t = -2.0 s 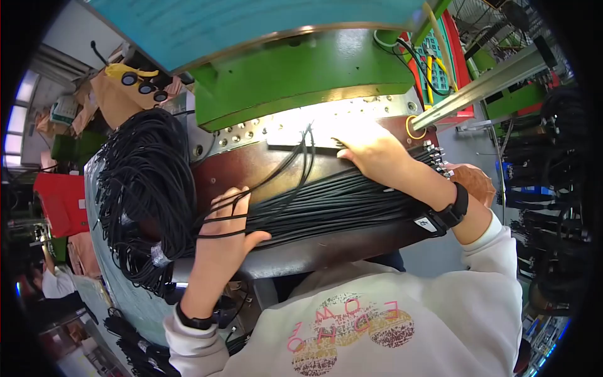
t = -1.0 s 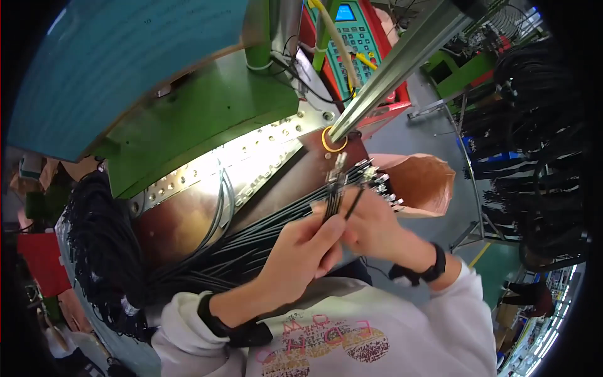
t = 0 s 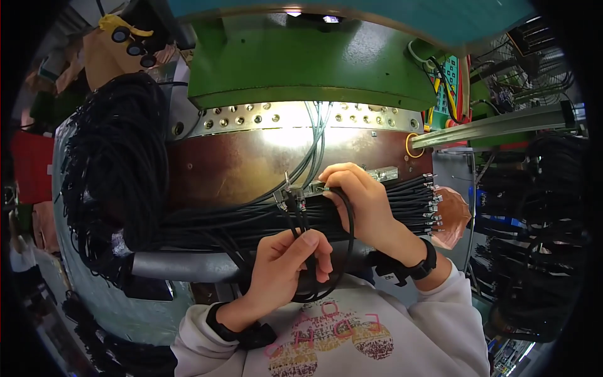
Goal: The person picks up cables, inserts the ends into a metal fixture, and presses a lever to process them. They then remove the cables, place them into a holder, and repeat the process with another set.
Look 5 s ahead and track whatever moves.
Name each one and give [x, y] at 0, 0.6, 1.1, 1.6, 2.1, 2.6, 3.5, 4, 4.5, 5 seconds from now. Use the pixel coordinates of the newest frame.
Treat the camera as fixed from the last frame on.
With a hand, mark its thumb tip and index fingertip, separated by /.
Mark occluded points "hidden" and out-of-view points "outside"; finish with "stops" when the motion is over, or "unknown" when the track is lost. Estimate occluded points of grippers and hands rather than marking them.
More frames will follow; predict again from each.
slotted metal fixture bar: [344, 182] [350, 181] [353, 183] [340, 184] [363, 180] [346, 183] [355, 187] [355, 187] [355, 187] [333, 180]
slotted metal fixture bar: hidden hidden hidden hidden hidden hidden hidden [311, 75] [294, 126] [317, 129]
bunch of four black cables: [309, 160] [309, 160] [309, 160] [309, 160] [309, 160] [309, 160] [318, 123] [321, 135] hidden hidden
bunch of four black cables: [306, 231] [313, 237] [349, 233] [352, 221] [364, 215] [357, 231] [357, 231] [357, 231] [357, 231] [334, 227]
black plastic molding runner: hidden hidden hidden hidden hidden hidden hidden hidden [301, 139] [320, 137]
left hand: [307, 232]/[328, 247] [314, 225]/[338, 222] [352, 232]/[365, 248] [369, 227]/[367, 260] [390, 251]/[377, 264] [322, 231]/[327, 222] [318, 86]/[336, 108] [300, 137]/[320, 159] [47, 203]/[73, 197] [325, 242]/[327, 228]
right hand: [329, 194]/[329, 185] [341, 197]/[338, 187] [359, 192]/[357, 180] [362, 190]/[360, 179] [382, 207]/[376, 192] [370, 196]/[378, 185] [369, 64]/[362, 55] [327, 70]/[327, 71] [315, 135]/[323, 118] [341, 182]/[336, 166]

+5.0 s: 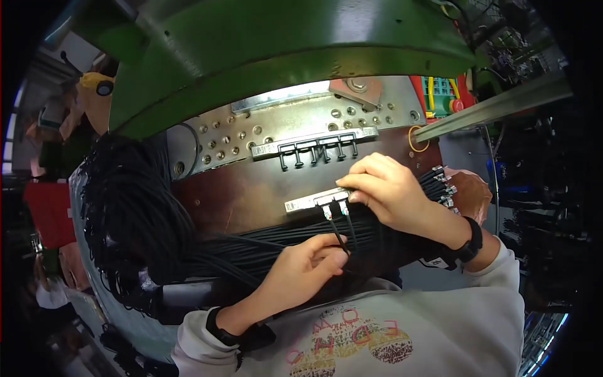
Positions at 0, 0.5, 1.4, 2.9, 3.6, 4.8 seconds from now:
bunch of four black cables: [345, 240] [293, 137] [313, 144] [307, 148] stops
large bundle of black cables: [297, 240] [297, 240] [297, 240] [297, 240] [297, 240] [333, 237]
left hand: [338, 256]/[341, 239] [277, 106]/[302, 128] [272, 89]/[266, 73] [242, 299]/[235, 294] [242, 283]/[238, 277] [198, 241]/[198, 235]
right hand: [345, 194]/[337, 179] [320, 63]/[306, 55] [316, 80]/[320, 66] [406, 257]/[411, 240] [405, 237]/[405, 228] [377, 247]/[393, 211]

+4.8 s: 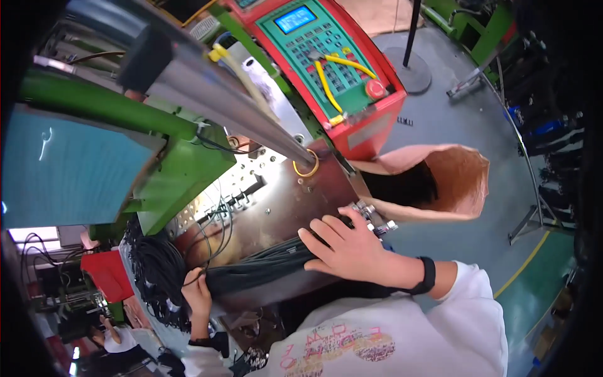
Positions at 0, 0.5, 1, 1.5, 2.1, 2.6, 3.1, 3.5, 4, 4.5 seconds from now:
slotted metal fixture bar: [231, 201] [231, 201] [241, 203] [252, 217] [261, 213] [261, 213] [261, 213] [254, 233] [255, 226] [256, 228]
bunch of four black cables: [221, 226] [221, 226] [217, 234] [209, 245] [212, 230] stops
bunch of four black cables: hidden hidden hidden hidden [318, 251] [258, 268] [259, 262] [259, 263] [250, 273] [247, 273]
large bundle of black cables: [273, 262] [268, 267] [242, 270] stops
left hand: [200, 275]/[201, 272] [213, 277]/[211, 278] [232, 264]/[225, 259] [237, 251]/[237, 241] [321, 258]/[328, 269] [260, 268]/[274, 261] [259, 262]/[277, 252] [266, 263]/[288, 267] [251, 271]/[269, 276] [242, 270]/[263, 272]
right hand: [311, 266]/[308, 234] [314, 259]/[313, 233] [257, 216]/[242, 194] [263, 194]/[284, 175] [374, 187]/[377, 184] [261, 186]/[261, 175] [347, 208]/[330, 182] [278, 232]/[262, 224] [264, 235]/[255, 233] [264, 237]/[254, 233]

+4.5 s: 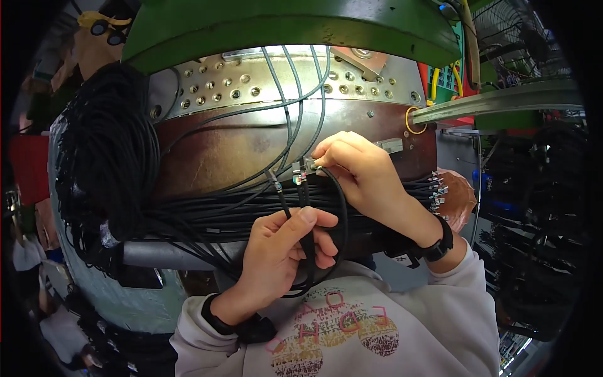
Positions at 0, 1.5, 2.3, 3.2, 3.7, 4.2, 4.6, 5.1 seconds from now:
slotted metal fixture bar: hidden hidden hidden hidden [316, 39] [282, 69] [289, 93] [297, 87]
slotted metal fixture bar: [344, 157] [342, 162] [340, 161] [342, 155] [342, 155] [342, 155] [342, 155] [298, 136]
bunch of four black cables: [301, 104] [301, 104] [301, 104] [296, 82] [281, 124] [262, 181] [29, 203] hidden
bunch of four black cables: [306, 217] [340, 212] [351, 211] [349, 211] [349, 211] [349, 211] [349, 211] [324, 224]
black plastic molding runner: hidden hidden hidden hidden [309, 44] [273, 83] [286, 103] [299, 95]
left hand: [305, 210]/[331, 221] [353, 211]/[379, 226] [292, 183]/[300, 169] [312, 36]/[333, 57] [290, 125]/[314, 148] [257, 191]/[267, 233] [26, 191]/[35, 183] [337, 219]/[349, 215]
right hand: [324, 172]/[324, 161] [372, 168]/[368, 159] [377, 173]/[382, 166] [313, 23]/[311, 8] [331, 46]/[332, 36] [323, 100]/[336, 85] [330, 109]/[332, 82] [330, 135]/[321, 116]

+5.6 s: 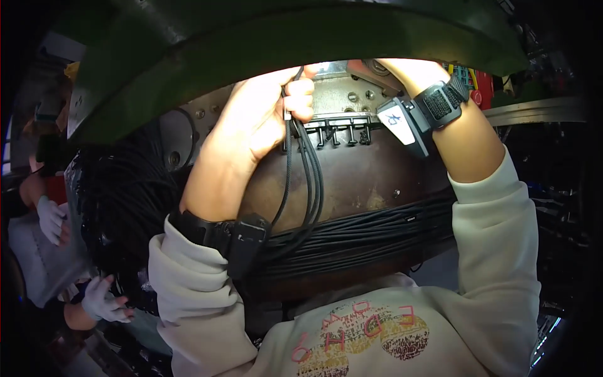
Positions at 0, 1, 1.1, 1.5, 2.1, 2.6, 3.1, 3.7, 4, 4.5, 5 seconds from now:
slotted metal fixture bar: [320, 123] [320, 123] [320, 123] [320, 123] [320, 123] [320, 123] [358, 168] [385, 168] [385, 168] [385, 168] [368, 192]
bunch of four black cables: [298, 127] [335, 148] [335, 148] [335, 148] [335, 148] [335, 148] [304, 182] [309, 186] [361, 170] stops
bunch of four black cables: hidden hidden hidden hidden hidden hidden hidden hidden hidden [440, 239] [366, 235]
black plastic molding runner: [328, 133] [328, 133] [328, 133] [328, 133] [328, 133] [328, 133] [374, 170] [497, 192] hidden hidden hidden
large bundle of black cables: [339, 240] [339, 240] [339, 240] [339, 240] [339, 240] [339, 240] [339, 240] [339, 240] [388, 216] [337, 230] [337, 230]
left hand: [288, 51]/[316, 71] [260, 94]/[248, 53] [272, 194]/[264, 124] [263, 290]/[257, 283] [255, 275]/[252, 269] [355, 296]/[370, 266] [312, 188]/[302, 166] [273, 245]/[262, 210] [282, 243]/[282, 222] [438, 262]/[421, 248] [370, 242]/[386, 245]
right hand: [321, 51]/[310, 38] [362, 79]/[357, 56] [447, 135]/[442, 105] [416, 247]/[418, 233] [406, 234]/[408, 224] [442, 169]/[442, 147] [378, 159]/[382, 149] [484, 204]/[500, 180] [434, 233]/[442, 209] [382, 275]/[373, 261] [383, 185]/[377, 167]

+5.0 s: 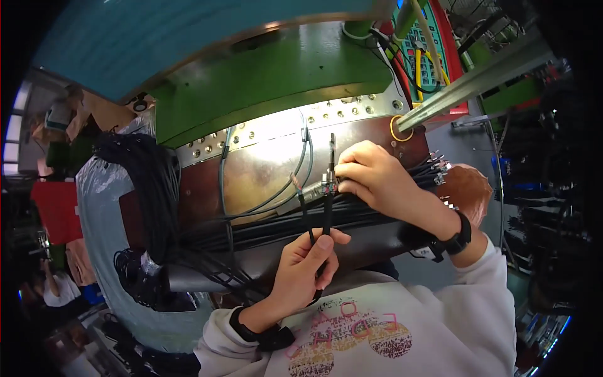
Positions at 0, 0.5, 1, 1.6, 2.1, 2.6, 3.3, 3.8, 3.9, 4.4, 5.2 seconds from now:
bunch of four black cables: [300, 170] [300, 170] [300, 170] [300, 170] [300, 170] [300, 170] [300, 170] [300, 170] [296, 129] [266, 131] [275, 246]
bunch of four black cables: [318, 226] [305, 225] [289, 240] [291, 244] [321, 234] [326, 228] [338, 219] [347, 230] stops
left hand: [323, 233]/[345, 239] [306, 229]/[326, 226] [295, 243]/[317, 253] [298, 242]/[326, 232] [326, 246]/[349, 260] [309, 231]/[346, 229] [363, 223]/[389, 248] [216, 101]/[225, 95] [251, 79]/[272, 82] [262, 98]/[288, 111] [265, 245]/[275, 283]
right hand: [343, 182]/[333, 164] [341, 193]/[339, 170] [320, 198]/[318, 192] [333, 194]/[327, 185] [336, 191]/[332, 188] [358, 184]/[353, 178] [360, 186]/[357, 177] [374, 185]/[366, 173] [360, 153]/[347, 137] [292, 70]/[301, 62] [317, 191]/[313, 178]

